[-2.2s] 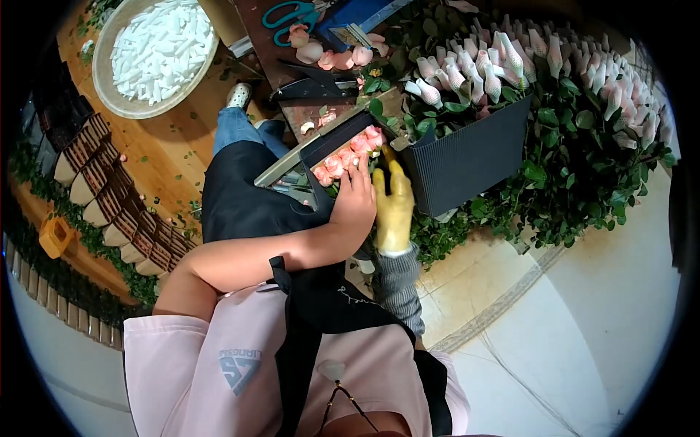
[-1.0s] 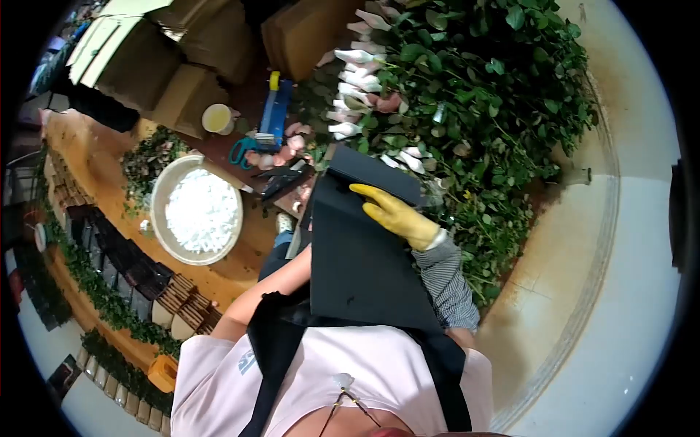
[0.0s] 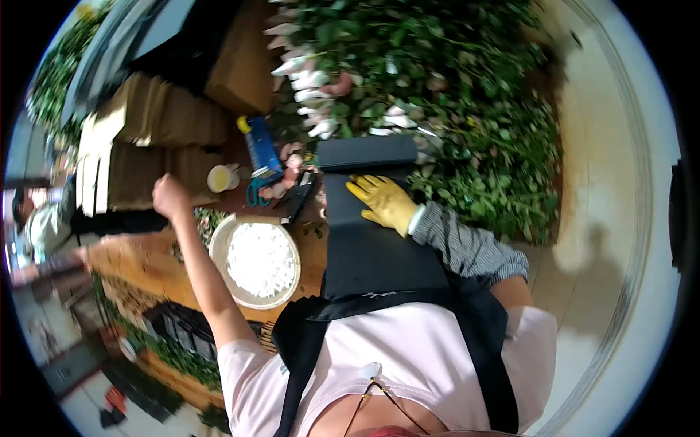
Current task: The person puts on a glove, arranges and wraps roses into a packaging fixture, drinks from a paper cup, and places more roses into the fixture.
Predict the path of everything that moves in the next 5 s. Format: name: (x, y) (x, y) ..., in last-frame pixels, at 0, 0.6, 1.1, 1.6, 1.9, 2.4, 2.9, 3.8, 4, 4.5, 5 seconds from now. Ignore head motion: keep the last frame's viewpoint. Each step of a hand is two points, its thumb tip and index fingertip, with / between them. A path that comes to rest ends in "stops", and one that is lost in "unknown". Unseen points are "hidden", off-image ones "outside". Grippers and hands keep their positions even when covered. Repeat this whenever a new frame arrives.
black corrugated wrapping sheet: (374, 224) (373, 221) (371, 218) (377, 229) (364, 160) (368, 214) (369, 215) (367, 195) (367, 161) stops
small brown cardboard piece: hidden (161, 171) (348, 201) (348, 208) (352, 182) (345, 201) (346, 201) (352, 193) hidden hidden hidden
white paper cup with red print: (222, 178) (222, 178) (222, 178) (222, 178) (222, 178) (222, 178) (222, 180) (214, 265) (205, 329) (220, 359) (187, 416)
left hand: (167, 182)/(171, 185) (159, 191)/(158, 184) (341, 199)/(338, 205) (262, 195)/(282, 182) (97, 294)/(125, 247) outside (241, 178)/(220, 186) (229, 246)/(180, 241) (210, 286)/(167, 285) (216, 313)/(186, 310) (200, 365)/(151, 370)
right hand: (366, 211)/(352, 182) (364, 213)/(351, 184) (367, 195)/(363, 182) (361, 221)/(348, 184) (369, 212)/(355, 182) (362, 220)/(346, 186) stops

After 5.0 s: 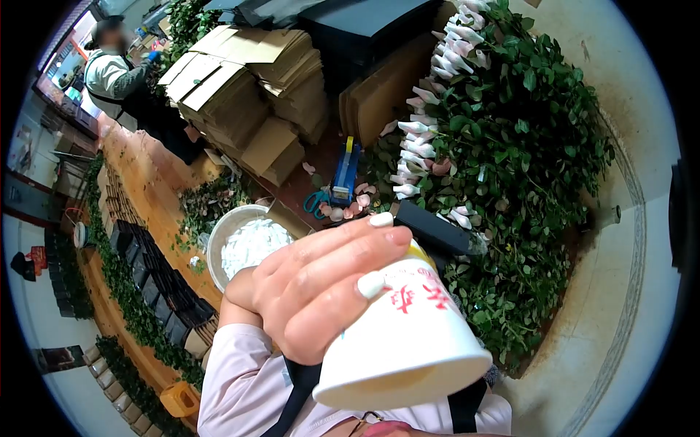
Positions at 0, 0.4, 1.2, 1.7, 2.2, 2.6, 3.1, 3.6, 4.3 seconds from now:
black corrugated wrapping sheet: (435, 234) (435, 231) (431, 234) (408, 280) (408, 280) (410, 284) (412, 284) (426, 234) (432, 230)
white paper cup with red print: (401, 333) (426, 399) (410, 366) (338, 244) (278, 257) (276, 267) (278, 285) (271, 361) outside
left hand: (425, 288)/(364, 272) (450, 318)/(374, 343) (408, 324)/(393, 286) (350, 251)/(317, 213) (299, 254)/(261, 233) (306, 280)/(251, 243) (299, 275)/(253, 251) (316, 304)/(242, 316) (373, 378)/(273, 398)

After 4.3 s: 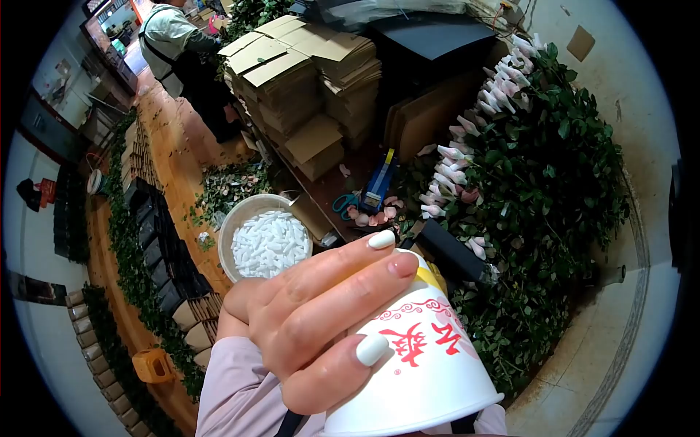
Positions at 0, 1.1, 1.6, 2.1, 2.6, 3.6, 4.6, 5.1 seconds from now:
black corrugated wrapping sheet: (451, 251) (445, 263) (438, 272) (416, 296) (413, 295) (423, 278) (419, 280) (418, 293)
white paper cup with red print: (411, 355) (373, 263) (361, 257) (361, 255) (341, 218) (300, 31) (304, 28) (311, 28)
left hand: (454, 314)/(368, 324) (374, 260)/(351, 216) (366, 260)/(337, 213) (373, 265)/(347, 216) (360, 233)/(335, 194) (316, 32)/(291, 28) (311, 36)/(283, 9) (409, 280)/(407, 274)

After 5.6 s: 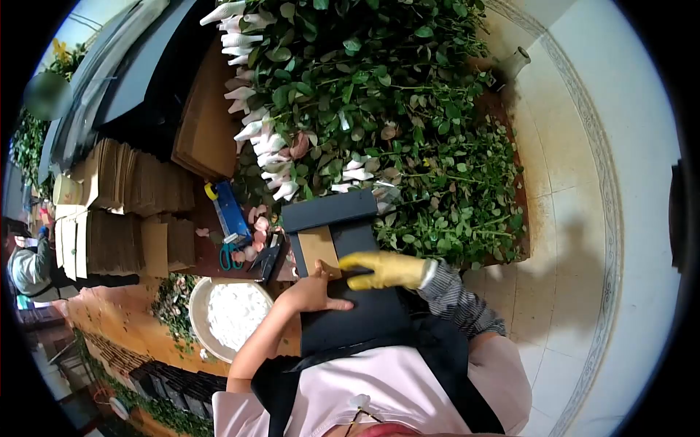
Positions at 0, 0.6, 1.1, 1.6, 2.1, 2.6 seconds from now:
black corrugated wrapping sheet: (346, 271) (343, 252) (339, 248) stops
leafy rose with white bud sleeve: hidden hidden (356, 98) (404, 249) (396, 257) (387, 257)
left hand: (346, 307)/(328, 270) (356, 285)/(330, 264) (342, 276)/(327, 262) (312, 240)/(324, 252) (332, 283)/(331, 268) (332, 281)/(328, 268)
right hand: (349, 286)/(343, 266) (366, 297)/(354, 274) (393, 97)/(389, 94) (471, 212)/(468, 215) (414, 138)/(411, 112) (355, 112)/(343, 99)

